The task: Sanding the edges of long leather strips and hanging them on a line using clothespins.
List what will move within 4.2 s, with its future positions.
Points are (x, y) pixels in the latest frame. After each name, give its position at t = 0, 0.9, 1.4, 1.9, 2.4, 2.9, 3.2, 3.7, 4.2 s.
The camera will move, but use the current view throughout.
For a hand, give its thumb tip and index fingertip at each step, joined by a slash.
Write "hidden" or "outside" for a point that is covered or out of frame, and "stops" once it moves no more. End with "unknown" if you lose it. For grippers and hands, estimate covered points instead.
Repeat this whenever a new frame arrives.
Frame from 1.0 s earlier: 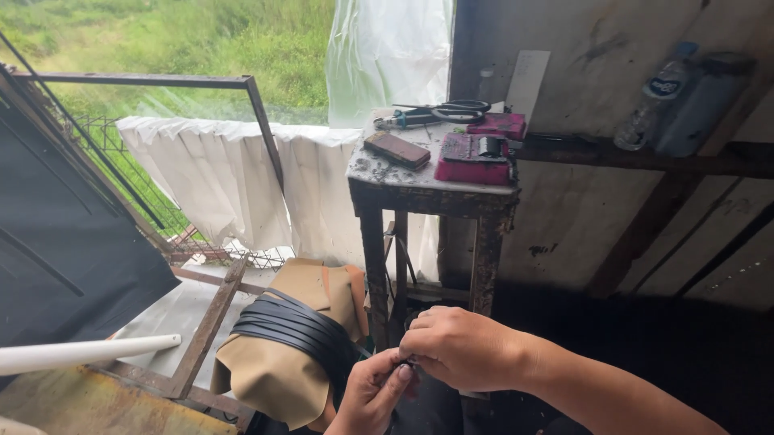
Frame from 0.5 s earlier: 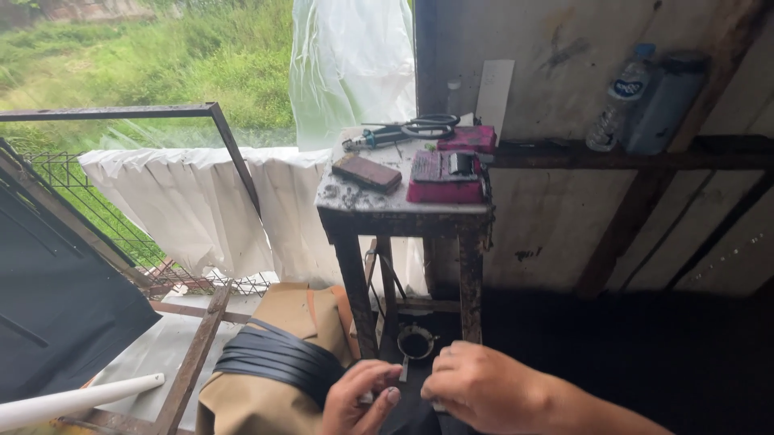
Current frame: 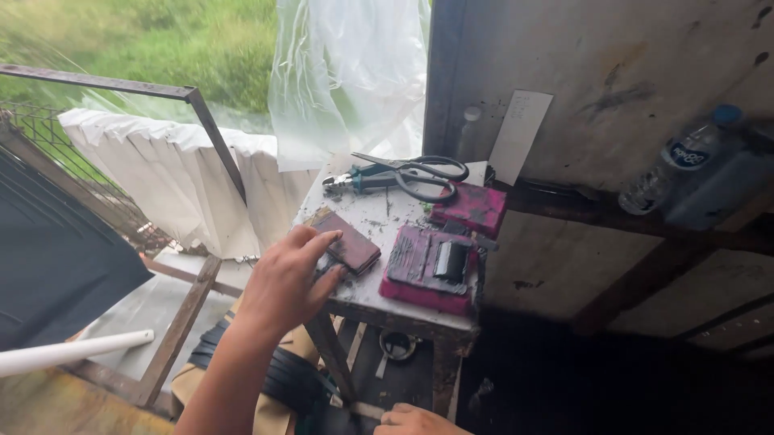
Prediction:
long black leather strip: outside (336, 216) (295, 181) (337, 216) (297, 217) (300, 214) (307, 215) (318, 213) (438, 238)
reddish-brown sanding block: (347, 242) (360, 200) stops
left hand: (340, 270)/(337, 236) (303, 247)/(311, 233) (257, 184)/(258, 174) (381, 228)/(386, 205) (402, 235)/(405, 228) (399, 238)/(404, 233) (413, 242)/(421, 237) (423, 243)/(428, 237) (425, 240)/(430, 235)
right hand: outside (414, 194)/(400, 186) (417, 204)/(408, 202) (423, 215)/(415, 214) (444, 227)/(434, 229) (443, 232)/(435, 235) (461, 236)/(453, 239) (497, 241)/(491, 243) (571, 257)/(561, 258)

